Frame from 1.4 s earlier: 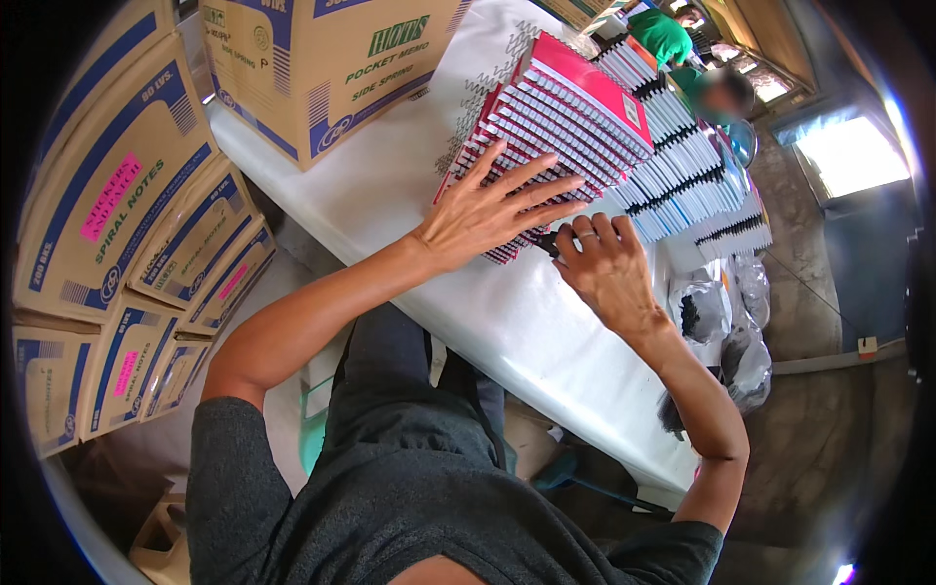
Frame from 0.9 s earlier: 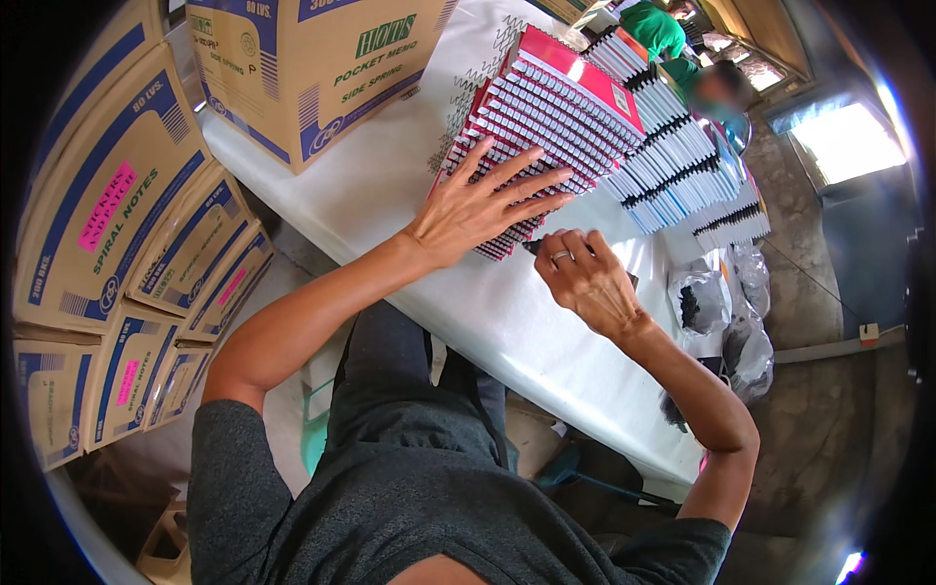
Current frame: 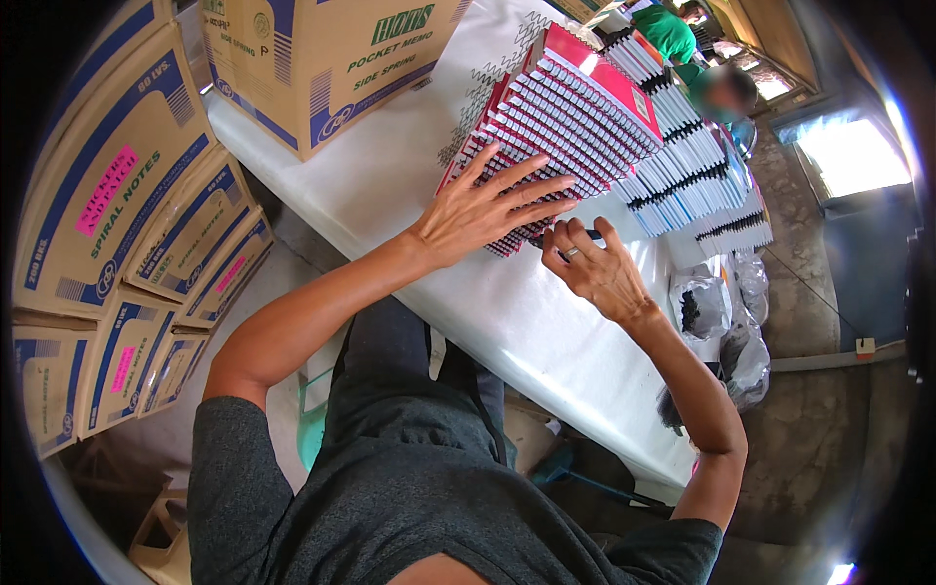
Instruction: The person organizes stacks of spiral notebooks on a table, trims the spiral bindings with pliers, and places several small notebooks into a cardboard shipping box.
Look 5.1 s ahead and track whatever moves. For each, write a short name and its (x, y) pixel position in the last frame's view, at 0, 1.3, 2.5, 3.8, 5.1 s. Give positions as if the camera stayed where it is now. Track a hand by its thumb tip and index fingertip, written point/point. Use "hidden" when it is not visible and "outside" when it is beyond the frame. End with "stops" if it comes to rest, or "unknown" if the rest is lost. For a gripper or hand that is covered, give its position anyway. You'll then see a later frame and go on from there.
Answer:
blue-handled cutting pliers: (559, 238) (548, 249) (553, 244) (543, 254) (534, 259)
left hand: (511, 214)/(570, 206) (506, 215)/(562, 207) (500, 224)/(553, 216) (498, 239)/(542, 227) (495, 236)/(541, 227)
right hand: (571, 259)/(558, 246) (558, 274)/(561, 258) (559, 262)/(542, 249) (543, 270)/(532, 258) (534, 275)/(530, 268)

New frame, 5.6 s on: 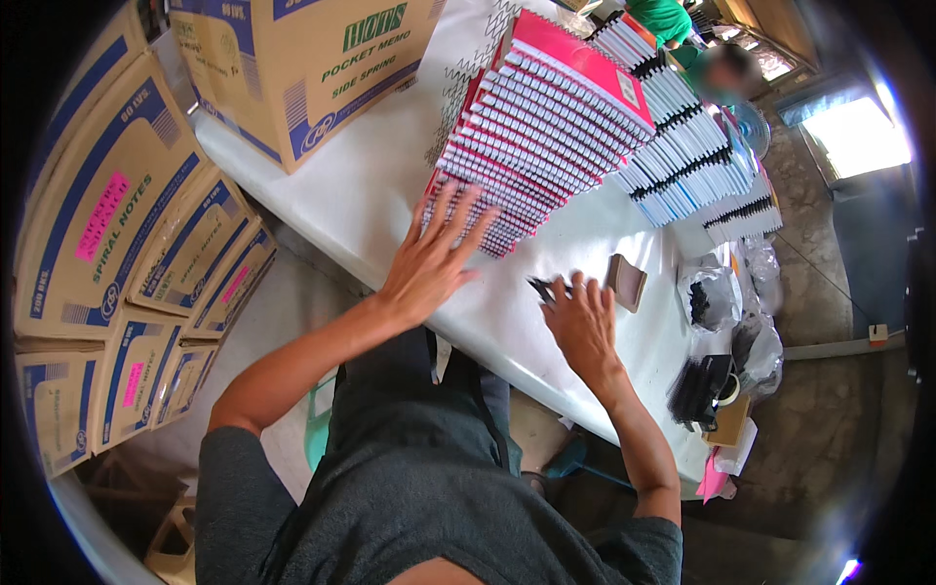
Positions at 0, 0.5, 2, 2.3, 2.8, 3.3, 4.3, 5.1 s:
stack of pink spiral notebooks: (537, 129) (521, 128) (474, 147) (462, 132) (449, 131) stops
blue-handled cutting pliers: (556, 291) (565, 316) (565, 316) (565, 316) (568, 310) (550, 326) (635, 229) (657, 216)
left hand: (473, 265)/(491, 205) (434, 208)/(434, 223) (453, 27)/(476, 72) outside/(505, 25) outside (553, 133)/(605, 106) (615, 151)/(661, 187) (619, 157)/(670, 187)
right hand: (548, 308)/(558, 282) (537, 136)/(516, 138) (486, 298)/(556, 250) (402, 144)/(496, 80) (530, 323)/(557, 289) (532, 331)/(551, 308) (638, 187)/(549, 193) (632, 184)/(600, 217)

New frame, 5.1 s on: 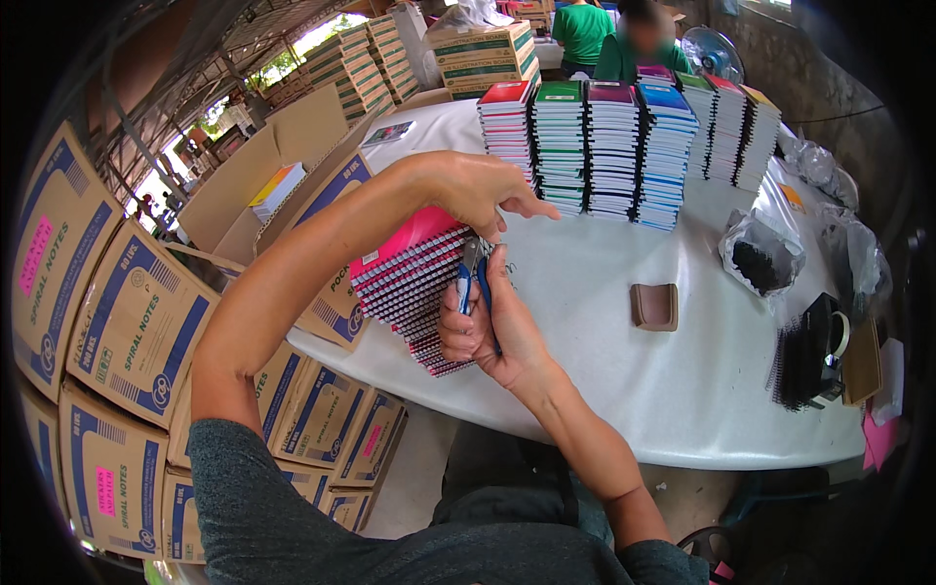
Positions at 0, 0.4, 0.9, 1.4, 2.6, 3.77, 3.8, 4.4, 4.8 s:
blue-handled cutting pliers: (472, 278) (468, 303) (468, 311) (464, 317) (477, 320) (477, 322) (477, 322) (492, 320) (489, 326)
left hand: (487, 238)/(561, 215) (486, 240)/(560, 218) (483, 251)/(562, 233) (482, 258)/(550, 245) (482, 259)/(508, 268) (480, 266)/(508, 273) (480, 266)/(508, 272) (493, 268)/(517, 277) (495, 270)/(511, 276)
right hand: (507, 249)/(455, 303) (507, 258)/(437, 308) (508, 271)/(438, 323) (502, 279)/(441, 328) (509, 290)/(451, 340) (507, 294)/(449, 339) (508, 293)/(450, 339) (521, 295)/(470, 340) (518, 296)/(457, 335)

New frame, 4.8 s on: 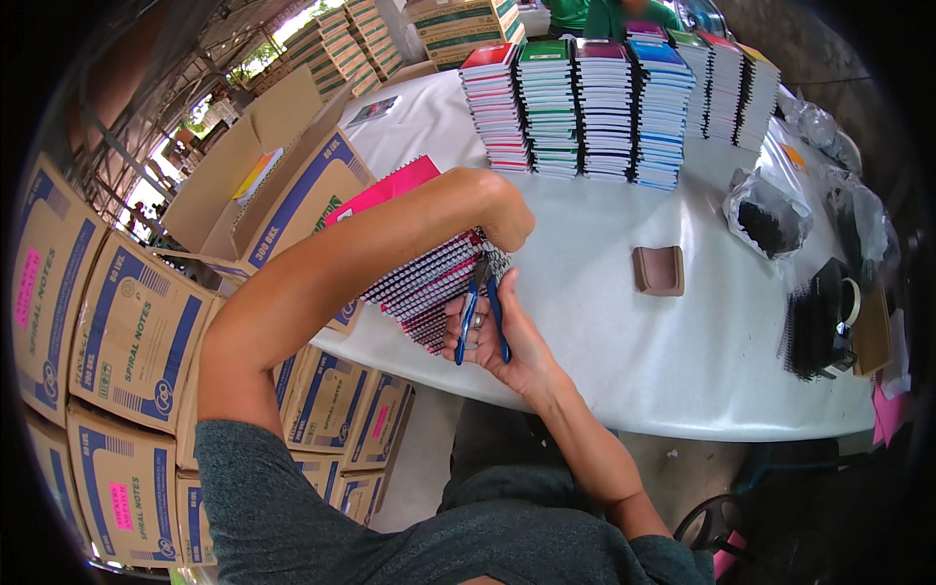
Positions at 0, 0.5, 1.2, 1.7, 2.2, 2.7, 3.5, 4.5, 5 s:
blue-handled cutting pliers: (481, 300) (479, 318) (483, 314) (486, 314) (487, 318) (490, 320) (491, 328) (492, 331) (492, 336)
left hand: (488, 238)/(506, 244) (495, 269)/(509, 261) (492, 270)/(501, 272) (495, 270)/(490, 271) (493, 279)/(493, 276) (494, 286)/(494, 280) (494, 297)/(497, 287) (499, 298)/(502, 290) (494, 303)/(499, 294)
right hand: (514, 265)/(451, 310) (512, 283)/(455, 333) (516, 282)/(459, 327) (518, 286)/(463, 328) (518, 294)/(465, 337) (518, 297)/(480, 344) (520, 303)/(475, 348) (516, 310)/(481, 352) (516, 310)/(478, 354)

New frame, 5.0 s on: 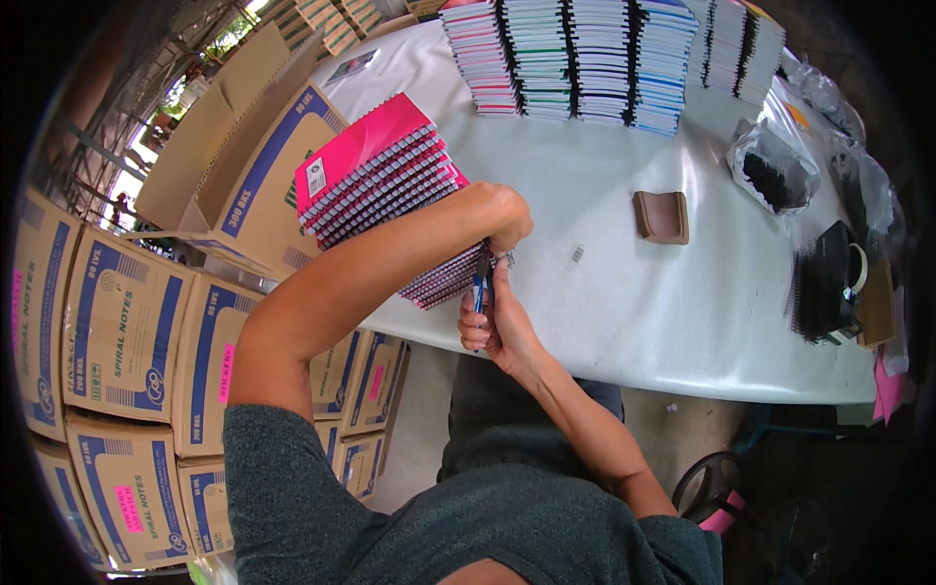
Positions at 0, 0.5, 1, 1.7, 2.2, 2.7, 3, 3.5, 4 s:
blue-handled cutting pliers: (484, 288) (489, 289) (490, 294) (492, 302) (494, 301) (494, 306) stops
left hand: (486, 253)/(490, 244) (488, 249)/(490, 245) (487, 251)/(489, 249) (492, 255)/(491, 256) (497, 261)/(498, 258) (497, 258)/(501, 257) (499, 256)/(501, 257) (499, 258)/(505, 258) (502, 260)/(514, 257)
right hand: (509, 260)/(470, 309) (513, 261)/(481, 310) (511, 267)/(474, 313) (516, 274)/(471, 318) (518, 269)/(484, 315) (518, 275)/(475, 321) stops

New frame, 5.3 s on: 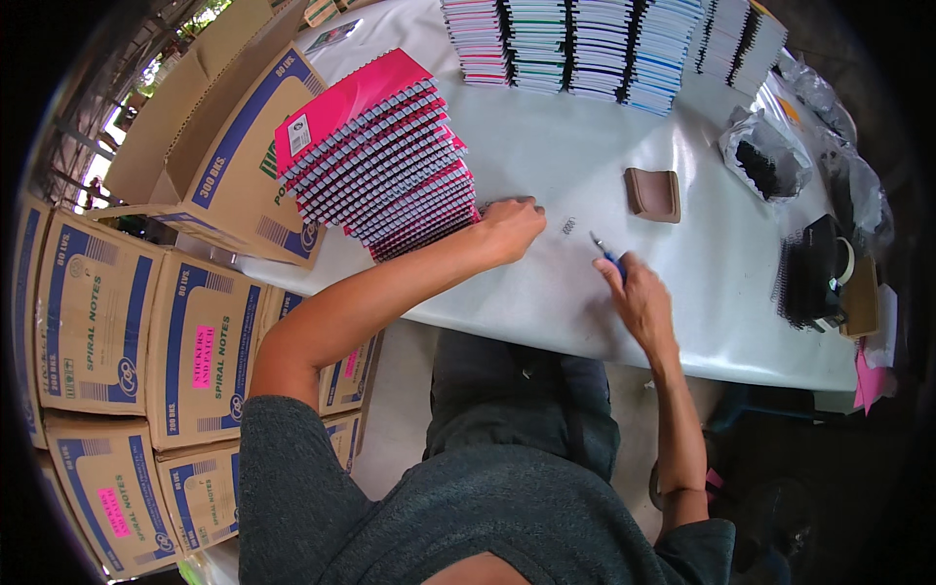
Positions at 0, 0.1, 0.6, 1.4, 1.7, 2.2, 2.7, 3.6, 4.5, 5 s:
blue-handled cutting pliers: (611, 259) (626, 249) (634, 251) (634, 251) (634, 251) (634, 251) (634, 251) (524, 257) (487, 240) (493, 244)
bunch of black wire offcuts: hidden hidden (486, 233) (754, 158) (752, 162) hidden hidden hidden hidden hidden
left hand: (508, 234)/(529, 219) (510, 234)/(537, 210) (453, 272)/(465, 211) (400, 310)/(351, 277) (405, 299)/(355, 272) (416, 291)/(385, 267) (421, 286)/(397, 272) (447, 254)/(377, 214) (452, 248)/(376, 212) (455, 246)/(370, 214)
right hand: (586, 269)/(615, 274) (599, 259)/(633, 219) (475, 268)/(475, 211) (751, 151)/(759, 161) (738, 141)/(752, 132) (555, 278)/(546, 259) (642, 284)/(664, 244) (545, 266)/(528, 235) (512, 251)/(492, 242) (522, 244)/(492, 233)

